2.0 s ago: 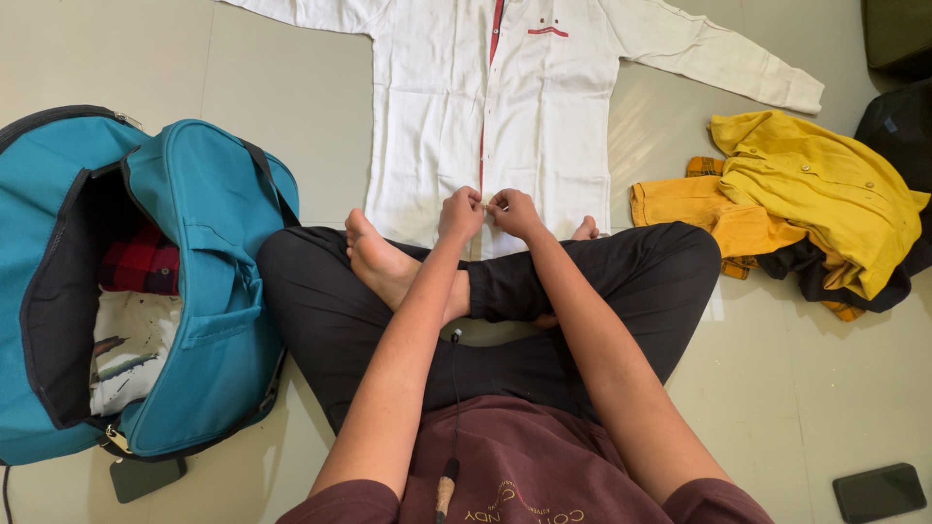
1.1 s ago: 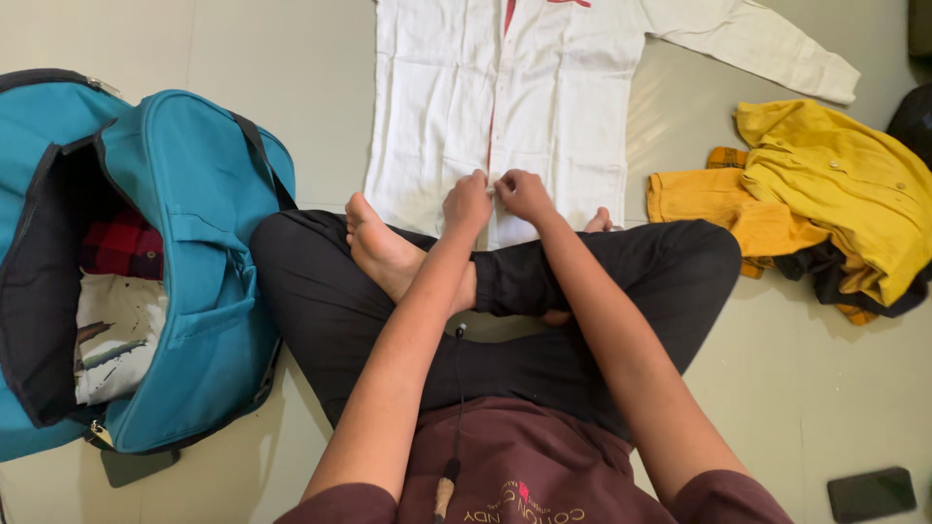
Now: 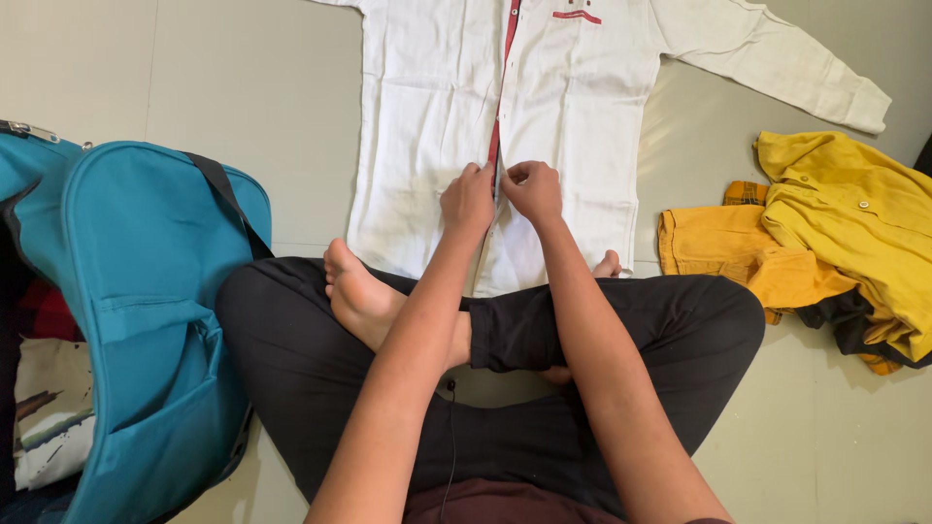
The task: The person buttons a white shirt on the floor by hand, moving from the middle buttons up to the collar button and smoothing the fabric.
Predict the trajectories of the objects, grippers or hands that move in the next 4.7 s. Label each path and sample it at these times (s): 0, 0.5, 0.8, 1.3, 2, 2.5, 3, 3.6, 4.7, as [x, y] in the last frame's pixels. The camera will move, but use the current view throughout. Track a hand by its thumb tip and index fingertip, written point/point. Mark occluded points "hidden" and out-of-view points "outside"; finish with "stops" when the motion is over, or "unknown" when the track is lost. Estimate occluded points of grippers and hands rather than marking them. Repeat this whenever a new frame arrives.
left hand: [483, 185]/[488, 171] [491, 181]/[492, 179] [496, 187]/[494, 183] [492, 188]/[487, 185] [493, 186]/[492, 185] [492, 185]/[491, 184] [500, 179]/[494, 185] [502, 185]/[494, 187] [494, 182]/[490, 184]
right hand: [503, 177]/[509, 176] [505, 179]/[512, 177] [504, 186]/[512, 185] [502, 192]/[509, 189] [499, 192]/[504, 190] [499, 189]/[503, 186] [506, 186]/[503, 191] [506, 197]/[504, 193] [499, 195]/[504, 198]

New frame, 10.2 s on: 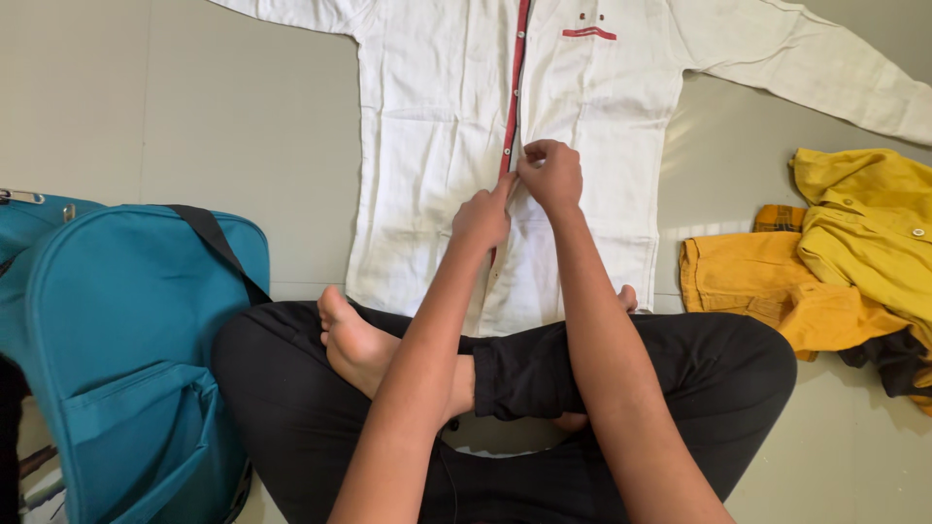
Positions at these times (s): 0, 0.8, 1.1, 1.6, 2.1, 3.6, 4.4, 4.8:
white long-sleeved shirt with red trim: [514, 119] [513, 126] [511, 130] [513, 133] [504, 143] stops
left hand: [498, 207]/[508, 169] [506, 168]/[502, 144] [503, 171]/[501, 152] [502, 174]/[500, 152] [656, 362]/[673, 355] [496, 176]/[494, 170] [496, 173]/[493, 172] [496, 167]/[493, 167]
right hand: [519, 161]/[526, 150] [517, 151]/[523, 153] [515, 156]/[522, 159] [514, 162]/[521, 163] [507, 173]/[515, 171] stops

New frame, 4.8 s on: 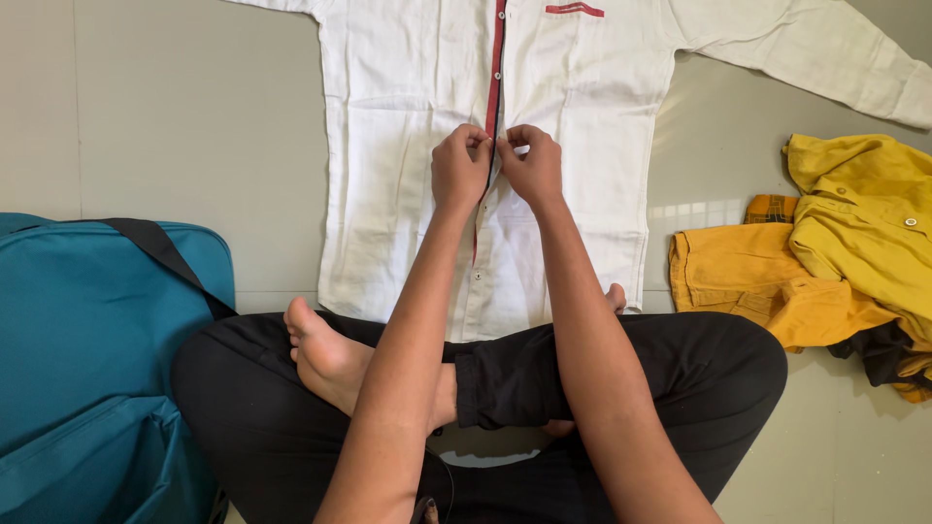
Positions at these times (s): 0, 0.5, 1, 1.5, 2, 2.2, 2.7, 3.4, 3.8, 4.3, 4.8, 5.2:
left hand: [486, 140]/[483, 139] [487, 139]/[487, 138] [487, 139]/[488, 137] [487, 136]/[489, 136] [489, 134]/[487, 137] [487, 133]/[487, 138] [483, 132]/[482, 134] [484, 132]/[483, 136] [486, 133]/[484, 135] [485, 134]/[483, 136] [484, 135]/[482, 136] [480, 136]/[472, 120]

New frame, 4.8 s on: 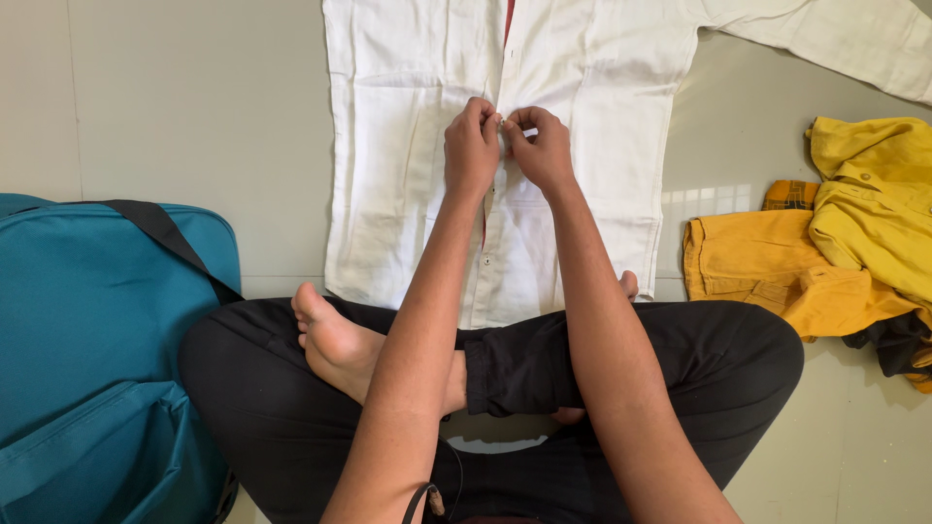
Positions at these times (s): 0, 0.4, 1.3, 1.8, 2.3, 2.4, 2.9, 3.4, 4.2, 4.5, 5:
white long-sleeved shirt with red trim: [505, 92] [504, 92] [506, 98] [504, 104] [505, 112] [505, 120] [502, 142] stops
left hand: [493, 113]/[490, 114] [488, 114]/[481, 96] [500, 149]/[485, 107] [500, 158]/[491, 116] [497, 177]/[491, 130] [498, 184]/[490, 137] [511, 156]/[485, 138] [508, 145]/[511, 126] [507, 147]/[504, 112] [503, 142]/[506, 114] [502, 140]/[504, 119]
right hand: [507, 122]/[510, 126] [526, 107]/[526, 112] [508, 148]/[546, 116] [508, 148]/[528, 113] [511, 158]/[526, 127] [511, 164]/[524, 129] [525, 137]/[529, 127] [522, 117]/[521, 102] [524, 114]/[527, 116] [515, 127]/[519, 124] [521, 117]/[527, 119]

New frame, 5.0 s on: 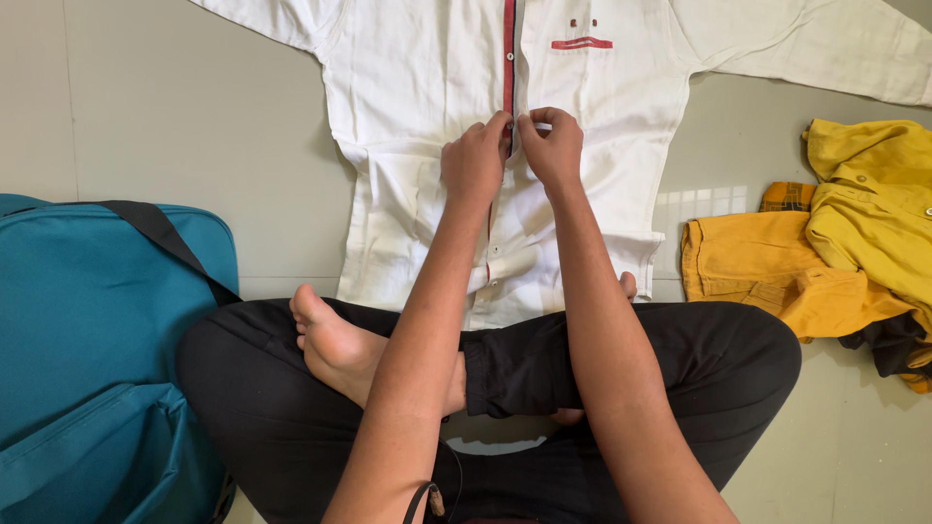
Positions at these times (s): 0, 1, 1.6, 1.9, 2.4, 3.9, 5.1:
left hand: [503, 140]/[506, 119] [505, 126]/[502, 124] [506, 125]/[508, 121] [505, 123]/[507, 120] [505, 124]/[507, 121] [506, 121]/[508, 117] [505, 116]/[506, 116]

